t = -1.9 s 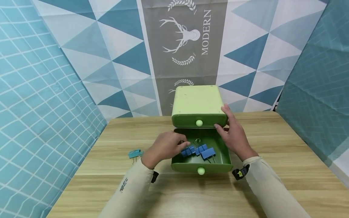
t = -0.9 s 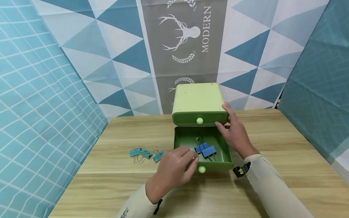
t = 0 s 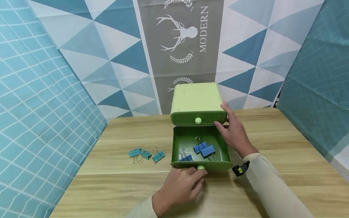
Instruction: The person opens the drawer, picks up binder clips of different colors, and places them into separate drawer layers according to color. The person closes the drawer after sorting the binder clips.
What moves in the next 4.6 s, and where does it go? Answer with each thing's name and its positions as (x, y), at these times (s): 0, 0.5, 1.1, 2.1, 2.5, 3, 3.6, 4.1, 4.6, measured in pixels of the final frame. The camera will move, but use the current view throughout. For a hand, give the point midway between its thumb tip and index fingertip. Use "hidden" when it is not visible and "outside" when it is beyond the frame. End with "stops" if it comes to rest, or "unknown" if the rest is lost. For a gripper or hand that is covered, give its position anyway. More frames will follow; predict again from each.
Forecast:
green middle drawer: (201, 150) (201, 150) (199, 147) (197, 136) (198, 133) (198, 132) (201, 132) stops
left hand: (203, 179) (202, 177) (200, 165) (198, 139) (198, 137) (198, 135) (199, 131) (197, 123) (197, 129)
right hand: (217, 114) (216, 113) (216, 113) (216, 113) (217, 107) (214, 97) stops

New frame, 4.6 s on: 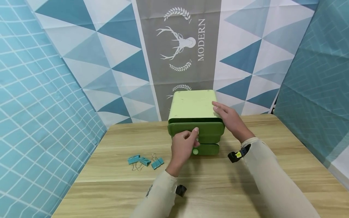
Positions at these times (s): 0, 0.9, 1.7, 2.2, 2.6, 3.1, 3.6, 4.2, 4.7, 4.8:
green top drawer: (196, 128) (198, 140) stops
left hand: (196, 135) (197, 163) (195, 173) (177, 170) (164, 163) (149, 151) (149, 155) (153, 158) stops

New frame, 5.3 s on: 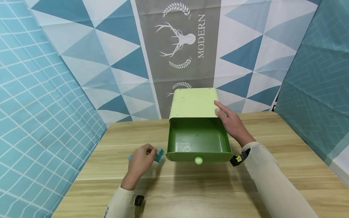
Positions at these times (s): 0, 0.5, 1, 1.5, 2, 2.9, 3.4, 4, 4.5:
teal binder clip: (159, 156) (159, 146) (160, 139) (171, 137) (185, 138) (212, 146) (213, 148) stops
left hand: (152, 152) (150, 141) (148, 133) (161, 130) (178, 133) (207, 140) (209, 142) (202, 137) (179, 133)

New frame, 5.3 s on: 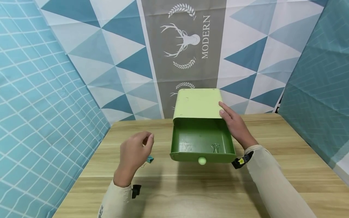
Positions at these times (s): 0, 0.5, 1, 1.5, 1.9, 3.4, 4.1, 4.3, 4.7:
teal binder clip: (149, 159) (149, 159) (149, 159) (149, 159) (148, 158) (149, 154) (153, 150) (153, 147) (153, 141)
left hand: (149, 138) (140, 146) (137, 155) (138, 158) (139, 159) (142, 156) (146, 151) (146, 150) (145, 145)

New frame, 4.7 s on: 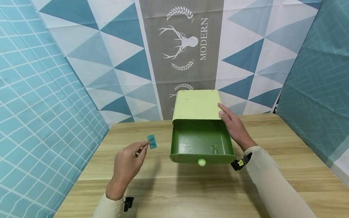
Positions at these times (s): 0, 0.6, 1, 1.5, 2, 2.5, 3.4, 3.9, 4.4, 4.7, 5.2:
teal binder clip: (152, 142) (160, 134) (175, 132) (196, 133) (207, 141) (207, 148) stops
left hand: (144, 146) (152, 140) (166, 136) (188, 132) (202, 139) (207, 144) (192, 135) (175, 131) (157, 136) (147, 141) (136, 147)

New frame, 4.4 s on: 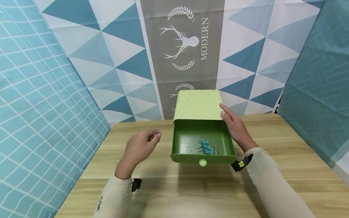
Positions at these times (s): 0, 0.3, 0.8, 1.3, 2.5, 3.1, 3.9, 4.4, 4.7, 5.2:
teal binder clip: (138, 157) (138, 157) (138, 157) (138, 157) (139, 155) (143, 151) (150, 140) (162, 133) (169, 130) (183, 133)
left hand: (157, 136) (147, 141) (137, 146) (132, 152) (132, 153) (136, 146) (142, 135) (152, 125) (159, 122) (176, 125)

